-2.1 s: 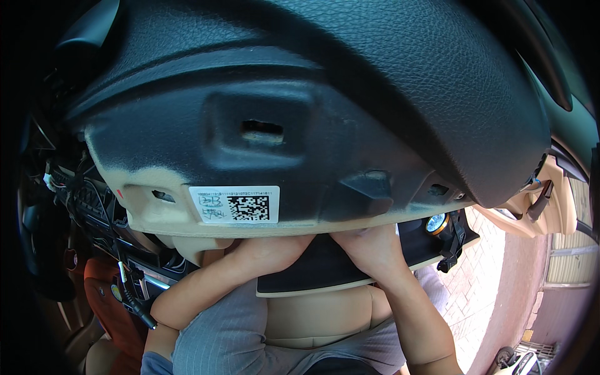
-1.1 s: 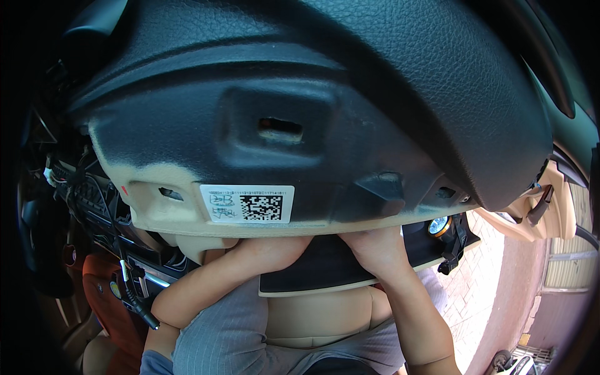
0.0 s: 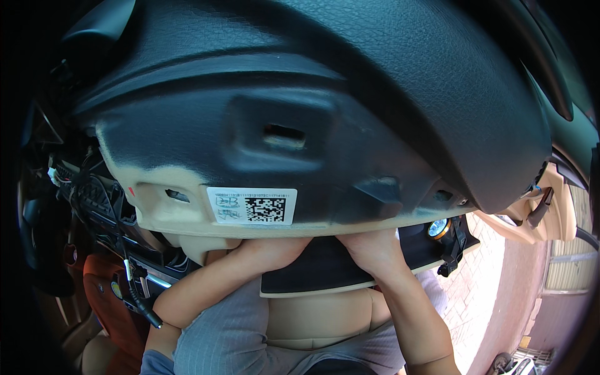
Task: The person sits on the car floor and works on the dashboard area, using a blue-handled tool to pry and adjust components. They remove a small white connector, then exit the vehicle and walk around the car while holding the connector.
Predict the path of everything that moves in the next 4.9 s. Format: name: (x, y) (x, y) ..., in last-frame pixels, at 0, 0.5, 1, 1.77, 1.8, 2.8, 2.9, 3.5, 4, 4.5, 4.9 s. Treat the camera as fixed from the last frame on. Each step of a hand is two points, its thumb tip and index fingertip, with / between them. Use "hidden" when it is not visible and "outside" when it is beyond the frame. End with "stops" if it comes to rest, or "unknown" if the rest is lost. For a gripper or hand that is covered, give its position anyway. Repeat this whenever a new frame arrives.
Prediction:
left hand: (318, 220)/(320, 219) (319, 223)/(321, 218) (307, 223)/(312, 220) (320, 229)/(333, 218) (321, 228)/(333, 218) (314, 226)/(324, 216) (310, 224)/(320, 216) (310, 229)/(320, 218) (306, 226)/(320, 218) (307, 219)/(314, 208) (319, 200)/(319, 190)
right hand: (326, 222)/(333, 200) (332, 221)/(339, 197) (343, 220)/(346, 210) (346, 215)/(349, 207) (346, 216)/(349, 206) (346, 212)/(345, 207) (345, 213)/(345, 208) (342, 222)/(341, 209) (340, 221)/(339, 208) (348, 210)/(344, 203) (337, 214)/(342, 196)

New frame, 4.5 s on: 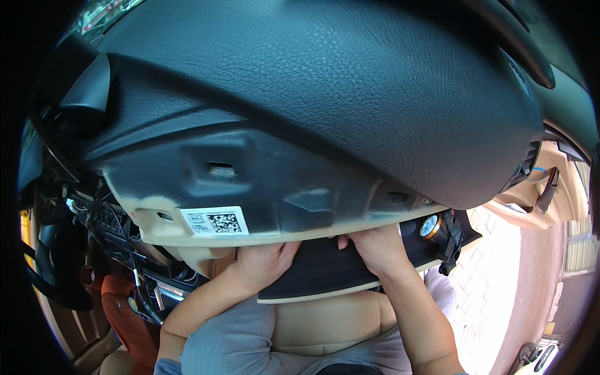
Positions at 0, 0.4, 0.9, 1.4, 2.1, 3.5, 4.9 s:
left hand: (297, 229)/(302, 219) (308, 211)/(308, 201) (314, 214)/(320, 205) (305, 218)/(314, 213) (298, 223)/(307, 219) (303, 224)/(305, 222) (300, 228)/(301, 214)
right hand: (334, 218)/(330, 212) (325, 223)/(327, 205) (343, 203)/(344, 194) (347, 210)/(341, 200) (331, 221)/(326, 211) (327, 218)/(329, 209) (328, 220)/(335, 202)

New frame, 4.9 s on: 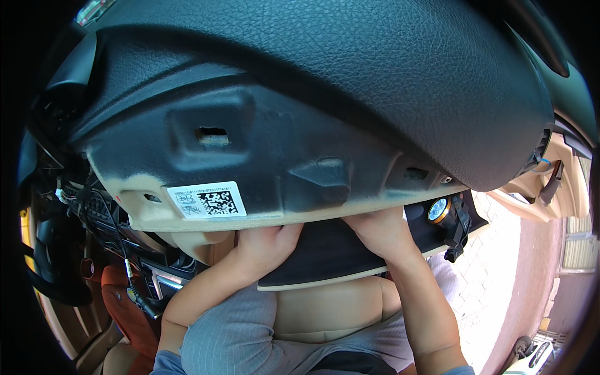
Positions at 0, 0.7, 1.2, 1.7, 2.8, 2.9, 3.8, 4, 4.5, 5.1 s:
small black cable connector with white tag: hidden (308, 233) (313, 225) hidden (333, 217) (335, 214) (332, 218) (342, 220) (334, 210) (325, 205)
left hand: (303, 210)/(304, 195) (295, 233)/(297, 235) (297, 228)/(301, 226) (295, 217)/(298, 206) (322, 227)/(327, 207) (322, 226)/(327, 204) (319, 231)/(310, 230) (319, 229)/(316, 229) (319, 223)/(316, 217) (316, 211)/(320, 188)
right hand: (334, 200)/(341, 182) (335, 200)/(331, 196) (334, 204)/(331, 201) (347, 185)/(343, 190) (358, 200)/(355, 194) (357, 193)/(354, 187) (341, 216)/(341, 186) (359, 211)/(354, 198) (355, 195)/(351, 186) (334, 208)/(334, 182)

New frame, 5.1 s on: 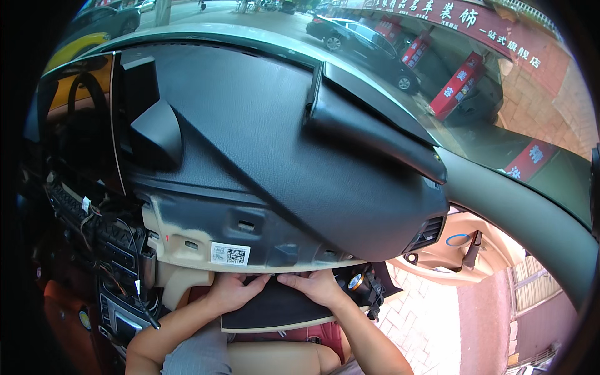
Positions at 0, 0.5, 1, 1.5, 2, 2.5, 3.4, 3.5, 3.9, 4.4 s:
small black cable connector with white tag: (274, 276) (280, 278) (294, 271) (286, 269) (281, 275) (271, 286) hidden hidden hidden hidden
left hand: (267, 280)/(271, 264) (271, 295)/(274, 293) (278, 304)/(276, 299) (279, 298)/(279, 296) (266, 283)/(270, 279) (254, 284)/(266, 277) (255, 284)/(267, 276) (256, 283)/(268, 276) (261, 290)/(269, 277) (256, 284)/(265, 274)
right hand: (281, 278)/(281, 260) (300, 264)/(287, 259) (296, 254)/(287, 263) (292, 256)/(286, 262) (293, 273)/(284, 266) (282, 282)/(276, 273) (276, 281)/(271, 277) (276, 281)/(271, 277) (280, 281)/(275, 275) (277, 277)/(273, 271)

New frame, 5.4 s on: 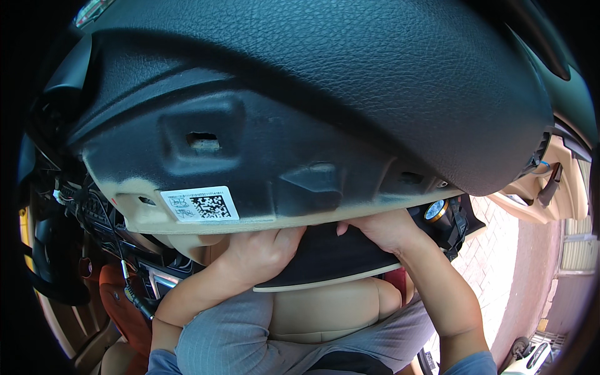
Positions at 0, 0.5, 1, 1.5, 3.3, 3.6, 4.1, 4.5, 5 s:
left hand: (294, 220)/(306, 207) (291, 210)/(305, 201) (294, 213)/(307, 197) (301, 201)/(310, 192) (299, 210)/(309, 200) (300, 211)/(311, 200) (301, 219)/(314, 201) (302, 215)/(317, 200) (299, 216)/(315, 204)
right hand: (327, 208)/(321, 199) (324, 203)/(325, 194) (324, 199)/(322, 189) (330, 193)/(333, 181) (332, 195)/(329, 183) (334, 195)/(333, 182) (342, 185)/(338, 176) (341, 185)/(336, 177) (338, 191)/(332, 182)

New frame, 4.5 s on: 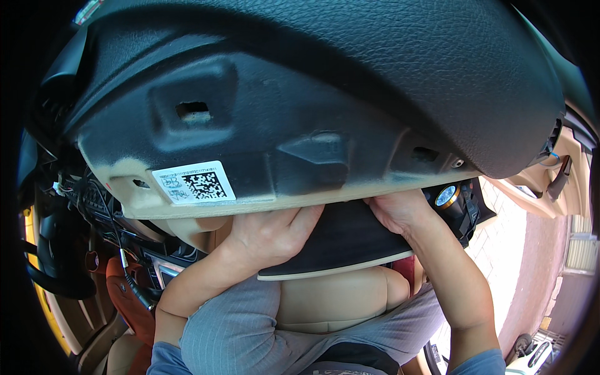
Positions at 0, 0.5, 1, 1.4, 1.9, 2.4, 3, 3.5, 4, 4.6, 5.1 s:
left hand: (308, 200)/(323, 184) (304, 201)/(321, 188) (306, 201)/(318, 193) (307, 201)/(316, 193) (302, 204)/(315, 196) (312, 206)/(313, 189) (310, 195)/(311, 184) (308, 196)/(311, 187) (311, 200)/(311, 187) (298, 198)/(302, 190) (301, 203)/(302, 193)
right hand: (349, 169)/(343, 160) (345, 174)/(339, 165) (336, 189)/(337, 171) (333, 193)/(337, 172) (333, 194)/(337, 173) (337, 193)/(339, 175) (376, 194)/(379, 177) (441, 164)/(437, 151) (437, 166)/(434, 150) (381, 223)/(384, 198) (370, 223)/(374, 207)

